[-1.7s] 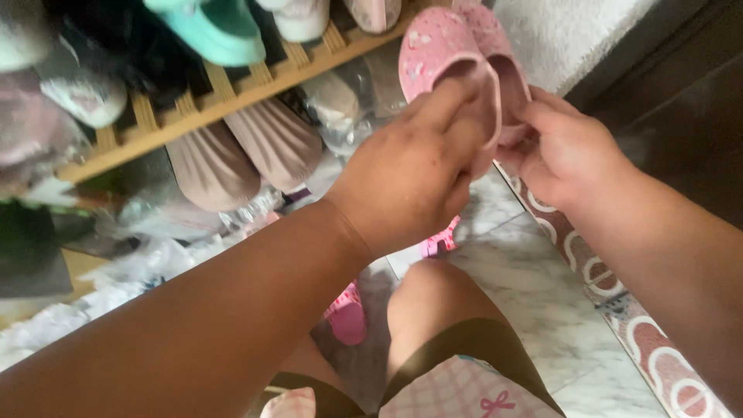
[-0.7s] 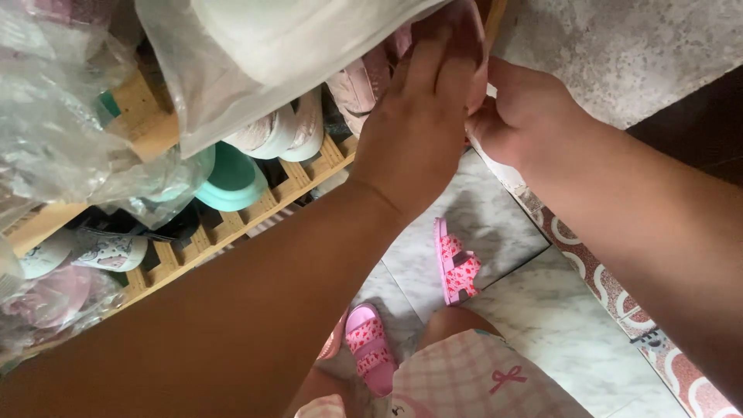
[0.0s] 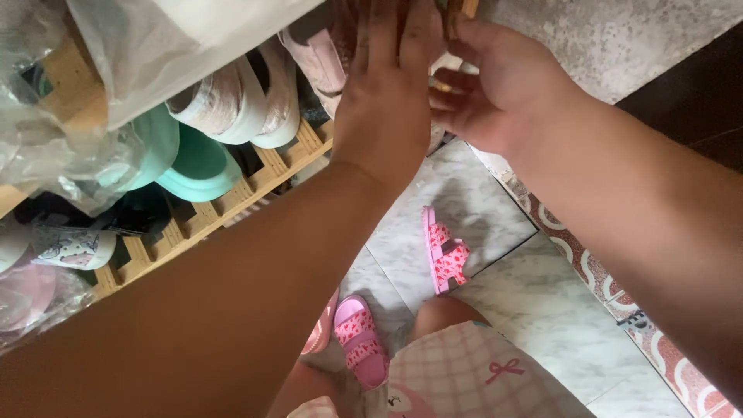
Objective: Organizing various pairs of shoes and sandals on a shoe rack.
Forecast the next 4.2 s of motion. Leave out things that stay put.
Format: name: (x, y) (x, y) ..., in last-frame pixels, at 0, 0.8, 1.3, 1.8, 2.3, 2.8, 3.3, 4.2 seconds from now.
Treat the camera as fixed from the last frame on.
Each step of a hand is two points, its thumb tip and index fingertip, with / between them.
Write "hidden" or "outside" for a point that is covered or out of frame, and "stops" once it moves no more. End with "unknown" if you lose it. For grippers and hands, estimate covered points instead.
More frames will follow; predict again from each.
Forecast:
pair of pink speckled clogs: (441, 29) outside outside stops
purple sandal with pink patterned straps: (361, 340) (361, 340) (361, 340) (361, 340) (302, 283) (318, 282) (315, 286) outside
purple sandal with pink patterned straps: (443, 251) (443, 251) (443, 251) (443, 251) (443, 251) (443, 251) (343, 240) (68, 412)
left hand: (411, 95)/outside (411, 166)/(430, 112) (378, 199)/(403, 141) (311, 264)/(318, 220) (338, 318)/(342, 309) (355, 329)/(359, 323) (355, 315)/(357, 314) (261, 293)/(263, 284)
right hand: (456, 21)/(438, 32) (474, 30)/(457, 33) (478, 110)/(468, 115) (478, 153)/(472, 159) (450, 189)/(461, 184) (433, 200)/(438, 195) (434, 209)/(434, 205) (299, 224)/(279, 198)

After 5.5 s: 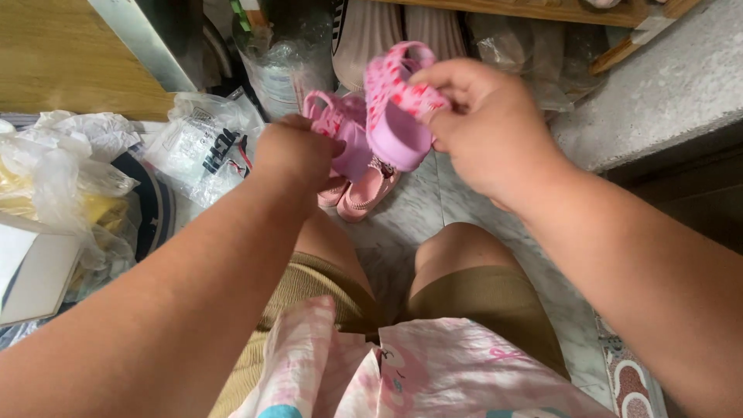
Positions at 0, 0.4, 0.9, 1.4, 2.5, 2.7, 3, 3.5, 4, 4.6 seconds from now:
purple sandal with pink patterned straps: (340, 131) (315, 122) (286, 75) (274, 49) (296, 64) (300, 64) stops
purple sandal with pink patterned straps: (401, 104) (366, 105) (340, 64) (325, 44) (344, 50) (353, 58) (344, 64) (352, 70) (356, 65) (367, 72)
left hand: (341, 142)/(331, 130) (304, 145)/(301, 131) (269, 108)/(276, 95) (269, 86)/(272, 64) (284, 96)/(294, 91) (287, 92)/(280, 87) (296, 137)/(288, 127) (301, 101)/(287, 75) (334, 94)/(342, 46) (329, 87)/(322, 31)
right hand: (423, 111)/(416, 82) (390, 121)/(369, 97) (359, 106)/(341, 86) (339, 87)/(325, 72) (364, 94)/(344, 77) (367, 106)/(350, 93) (363, 117)/(345, 100) (372, 105)/(360, 97) (367, 120)/(364, 103) (377, 95)/(379, 103)

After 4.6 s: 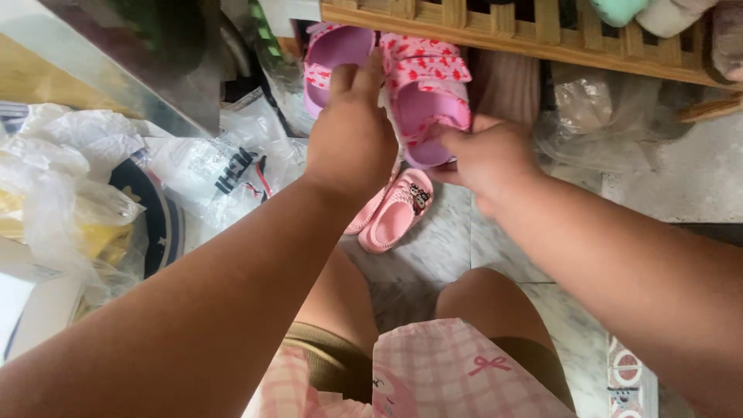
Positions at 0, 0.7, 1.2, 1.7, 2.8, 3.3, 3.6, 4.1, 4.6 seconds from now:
purple sandal with pink patterned straps: (426, 99) (427, 89) (421, 89) (417, 94) hidden (462, 60) stops
pair of pink cartoon-charm sandals: (390, 210) (390, 210) (390, 210) (390, 210) (390, 210) (428, 181) (501, 221) hidden hidden
left hand: (375, 118)/(375, 44) (377, 137)/(386, 50) (368, 144)/(388, 60) (370, 143)/(380, 58) (385, 209)/(388, 202) (403, 209)/(405, 206) (404, 205)/(405, 202) (448, 208)/(442, 206) outside/(724, 145)
right hand: (433, 127)/(434, 133) (434, 101)/(421, 109) (448, 69)/(427, 91) (436, 71)/(427, 91) (473, 215)/(463, 191) (471, 215)/(459, 193) (484, 202)/(479, 191) (580, 163)/(498, 168) outside/(708, 58)

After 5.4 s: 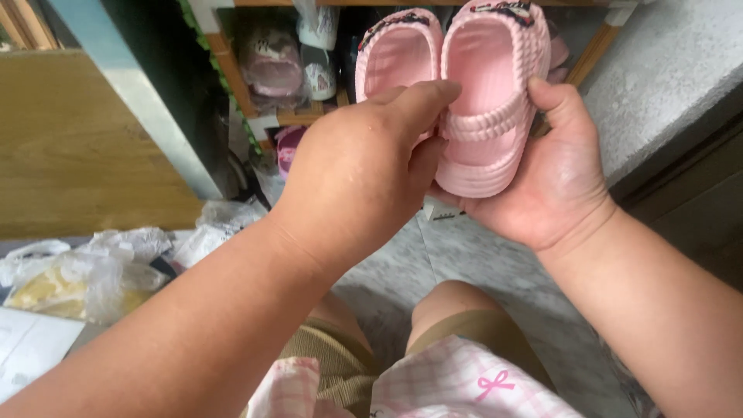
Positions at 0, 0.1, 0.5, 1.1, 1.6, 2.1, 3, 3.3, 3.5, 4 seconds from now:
pair of pink cartoon-charm sandals: (453, 87) (454, 82) (442, 99) (444, 97) (439, 4) outside outside outside outside (411, 35)
left hand: (441, 143)/(455, 85) (440, 150)/(460, 94) (439, 174)/(463, 137) (448, 184)/(454, 161) (401, 240)/(425, 196) (359, 207)/(394, 139) (415, 56)/outside (437, 107)/(467, 29) (467, 103)/(487, 52) (442, 124)/(450, 104)
right hand: (539, 71)/(449, 69) (538, 79)/(448, 76) (529, 108)/(445, 104) (516, 108)/(439, 109) (497, 143)/(416, 156) (454, 136)/(404, 140) (444, 86)/(428, 83) (424, 113)/(420, 118) (409, 114)/(403, 118) (401, 131)/(391, 134)

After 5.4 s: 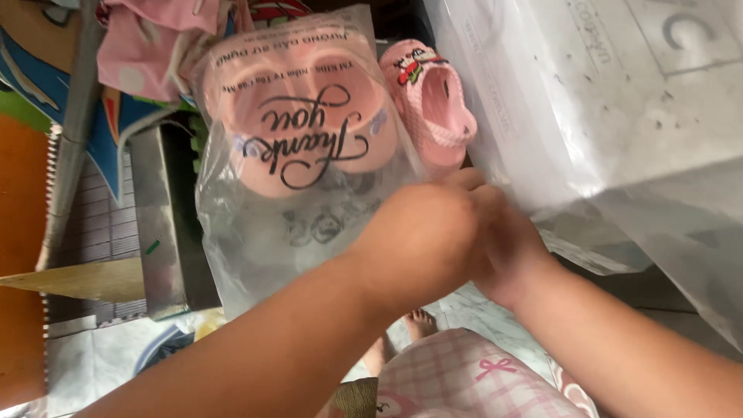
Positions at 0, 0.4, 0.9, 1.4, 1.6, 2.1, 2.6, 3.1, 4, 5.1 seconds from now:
left hand: (471, 245)/(483, 217) (413, 202)/(432, 185) (315, 243)/(321, 223) (326, 287)/(334, 267) (337, 289)/(343, 269) (348, 297)/(352, 278) (344, 293)/(344, 272) (307, 294)/(308, 278) (305, 293)/(306, 276) (299, 288)/(302, 273)
right hand: (454, 215)/(430, 208) (502, 152)/(459, 175) (458, 183)/(435, 192) (443, 230)/(424, 220) (432, 246)/(415, 230) (422, 262)/(410, 241) (417, 268)/(405, 248) (405, 268)/(392, 247) (408, 270)/(398, 250) (409, 266)/(399, 250)

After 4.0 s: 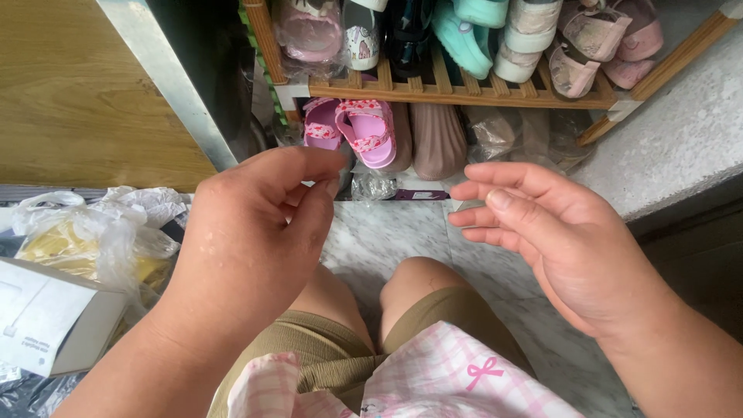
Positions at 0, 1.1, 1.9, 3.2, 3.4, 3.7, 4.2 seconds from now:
left hand: (331, 192)/(337, 167) (326, 180)/(333, 161) (329, 183)/(336, 161) (358, 185)/(351, 142) (357, 189)/(342, 140) (365, 179)/(348, 162) (354, 171)/(341, 177)
right hand: (500, 196)/(470, 176) (502, 191)/(471, 176) (502, 191)/(472, 176) (446, 198)/(427, 186) (437, 205)/(420, 197) (421, 203)/(406, 196) (410, 202)/(397, 195)

